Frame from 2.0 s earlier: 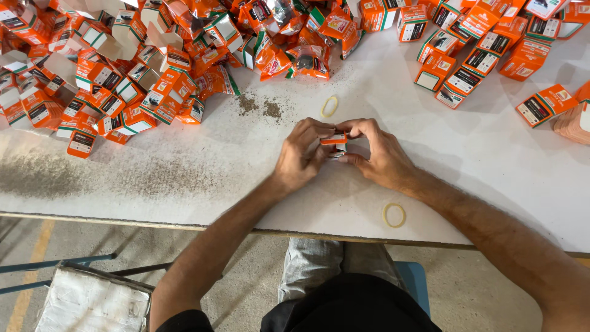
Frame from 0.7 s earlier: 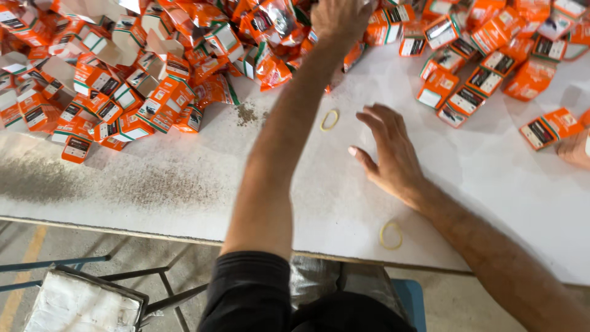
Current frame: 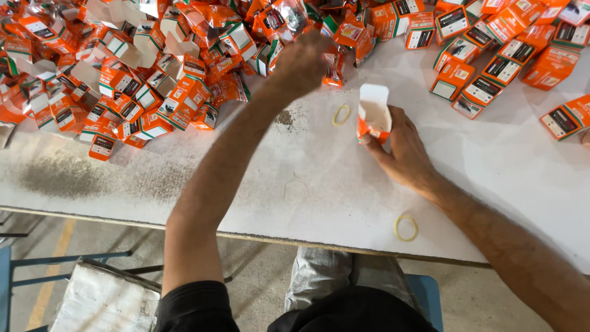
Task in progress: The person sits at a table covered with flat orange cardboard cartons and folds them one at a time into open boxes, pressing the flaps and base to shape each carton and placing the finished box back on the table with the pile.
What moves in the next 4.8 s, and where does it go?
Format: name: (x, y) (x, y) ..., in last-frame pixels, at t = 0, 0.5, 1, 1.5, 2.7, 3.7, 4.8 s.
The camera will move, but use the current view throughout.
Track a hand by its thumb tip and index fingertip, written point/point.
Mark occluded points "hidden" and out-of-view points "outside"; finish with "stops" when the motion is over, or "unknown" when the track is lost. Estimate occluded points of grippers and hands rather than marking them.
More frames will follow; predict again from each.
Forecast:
small orange carton: (373, 118) (361, 139) (359, 142) (359, 138) (362, 139) (351, 141) (355, 145)
orange plastic pouch: (330, 65) (328, 95) (368, 147) (362, 136) (362, 141) (353, 142) hidden
left hand: (327, 58)/(328, 41) (324, 109)/(324, 91) (357, 162)/(359, 130) (354, 136)/(341, 107) (358, 139)/(354, 121) (352, 142)/(342, 130) (357, 160)/(356, 140)
right hand: (365, 137)/(380, 109) (362, 164)/(369, 133) (360, 166)/(365, 138) (351, 168)/(361, 138) (353, 166)/(364, 127) (351, 165)/(363, 122) (358, 159)/(377, 129)

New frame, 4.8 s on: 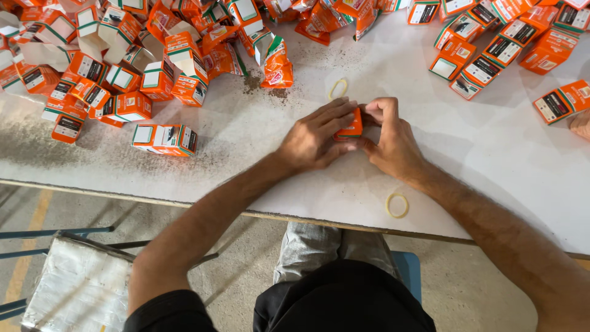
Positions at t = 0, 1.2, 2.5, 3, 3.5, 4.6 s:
small orange carton: (348, 124) (468, 30) hidden hidden hidden hidden
small orange carton: (185, 56) (185, 56) (356, 115) (350, 132) (349, 120) (344, 124)
orange plastic pouch: (277, 65) (277, 65) (295, 98) (350, 116) (351, 121) hidden
left hand: (350, 139)/(350, 119) (263, 85)/(248, 59) (305, 129)/(304, 90) (332, 131)/(344, 115) (349, 121)/(347, 109) (334, 112)/(335, 114)
right hand: (350, 139)/(372, 109) (405, 84)/(451, 40) (355, 136)/(363, 99) (349, 147)/(360, 123) (344, 149)/(354, 118) (346, 144)/(350, 124)

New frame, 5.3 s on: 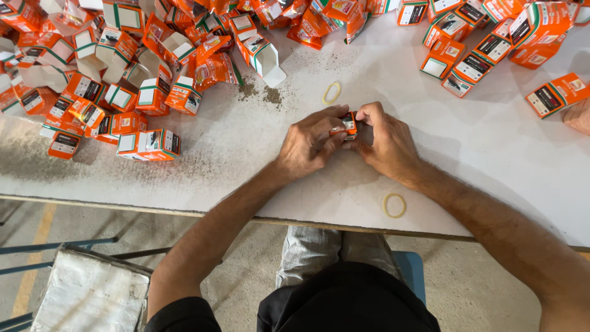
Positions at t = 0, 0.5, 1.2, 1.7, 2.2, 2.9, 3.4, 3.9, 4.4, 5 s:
small orange carton: (344, 126) (350, 111) (402, 30) stops
small orange carton: (260, 55) (260, 55) (351, 117) (345, 111) (348, 119) (347, 122) (343, 114) (343, 115) (342, 119) (342, 121)
orange plastic pouch: (217, 70) (217, 70) (217, 70) (281, 102) (350, 126) (347, 120) (339, 107) (344, 110) (343, 113) hidden
left hand: (341, 141)/(345, 126) (323, 133)/(333, 111) (300, 90)/(297, 68) (290, 114)/(293, 98) (345, 143)/(349, 116) (345, 140)/(353, 116) (344, 114)/(334, 98) (347, 116)/(344, 103) (341, 111)/(344, 111) (340, 134)/(345, 119)
right hand: (345, 144)/(363, 114) (370, 123)/(358, 112) (361, 133)/(365, 99) (349, 137)/(355, 103) (351, 140)/(354, 115) (346, 142)/(355, 113) (344, 144)/(353, 112) (346, 140)/(358, 101) (349, 140)/(353, 122) (347, 138)/(366, 110)

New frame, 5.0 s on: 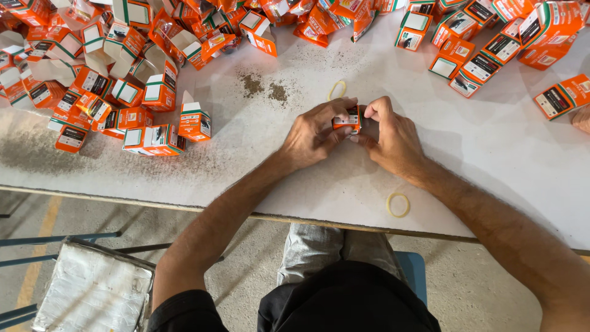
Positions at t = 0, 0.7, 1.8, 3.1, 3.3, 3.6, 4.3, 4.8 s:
small orange carton: (347, 120) (360, 115) (416, 39) stops
small orange carton: (195, 123) (195, 123) (356, 110) (340, 122) (339, 120) (337, 123) (340, 130) (341, 129)
orange plastic pouch: (216, 45) (216, 45) (259, 68) (348, 129) (339, 126) (340, 129) hidden hidden
small orange carton: (189, 48) (189, 48) (197, 71) (190, 79) stops
left hand: (344, 133)/(349, 118) (340, 135)/(351, 115) (265, 87)/(251, 61) (345, 133)/(341, 120) (339, 124)/(331, 103) (339, 123)/(340, 111) (336, 138)/(343, 115) (337, 144)/(339, 129)
right hand: (352, 137)/(371, 110) (374, 126)/(373, 117) (349, 130)/(361, 95) (340, 152)/(343, 119) (340, 150)/(346, 117) (342, 147)/(347, 117) (341, 145)/(356, 121) (342, 145)/(354, 119)

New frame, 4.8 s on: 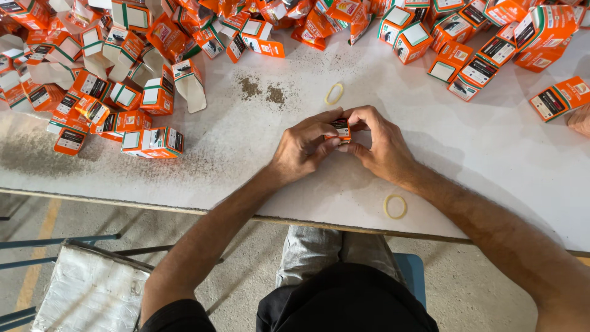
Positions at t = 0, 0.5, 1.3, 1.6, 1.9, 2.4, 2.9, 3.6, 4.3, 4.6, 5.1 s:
small orange carton: (263, 40) (263, 40) (396, 93) (370, 103) (364, 114) (348, 134) (346, 120) (346, 117) (346, 125) stops
orange plastic pouch: (350, 15) (350, 15) (350, 15) (348, 41) (345, 65) (344, 128) (349, 123) (342, 114) hidden hidden hidden
left hand: (335, 146)/(337, 131) (334, 148)/(340, 134) (371, 128)/(385, 75) (349, 47)/outside (341, 77)/(359, 44) (335, 141)/(341, 127) (343, 125)/(347, 113) (346, 120)/(348, 106) (349, 148)/(354, 120) (343, 132)/(349, 121) (345, 143)/(342, 117)
right hand: (340, 147)/(352, 121) (344, 144)/(349, 136) (382, 99)/(388, 70) (354, 120)/(374, 81) (355, 134)/(362, 92) (343, 145)/(348, 110) (340, 148)/(348, 108) (353, 140)/(350, 111) (347, 139)/(368, 113) (348, 142)/(370, 115) (349, 137)/(346, 88)

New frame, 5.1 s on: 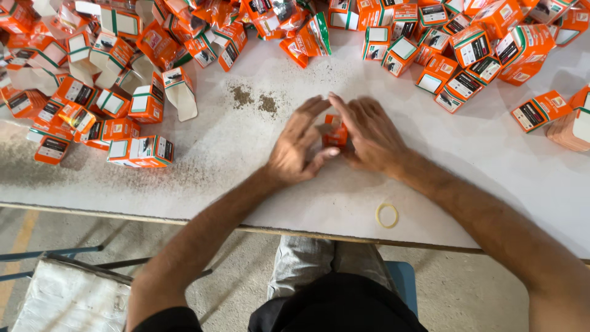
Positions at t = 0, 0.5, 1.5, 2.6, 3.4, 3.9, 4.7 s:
small orange carton: (335, 132) (409, 40) hidden hidden hidden hidden hidden
small orange carton: (141, 151) (141, 151) (285, 127) (362, 138) (351, 130) (341, 129) (343, 135)
orange plastic pouch: (307, 41) (307, 41) (307, 41) (349, 140) (343, 131) (339, 128) hidden
left hand: (336, 152)/(333, 126) (325, 146)/(324, 124) (272, 140)/(276, 105) (340, 155)/(341, 137) (354, 131)/(339, 106) (348, 123)/(335, 115) (339, 126)/(342, 111)
right hand: (339, 146)/(337, 98) (414, 58)/(427, 31) (308, 149)/(294, 119) (357, 156)/(347, 137) (345, 158)/(347, 114) (343, 153)/(360, 106) (347, 150)/(349, 127)

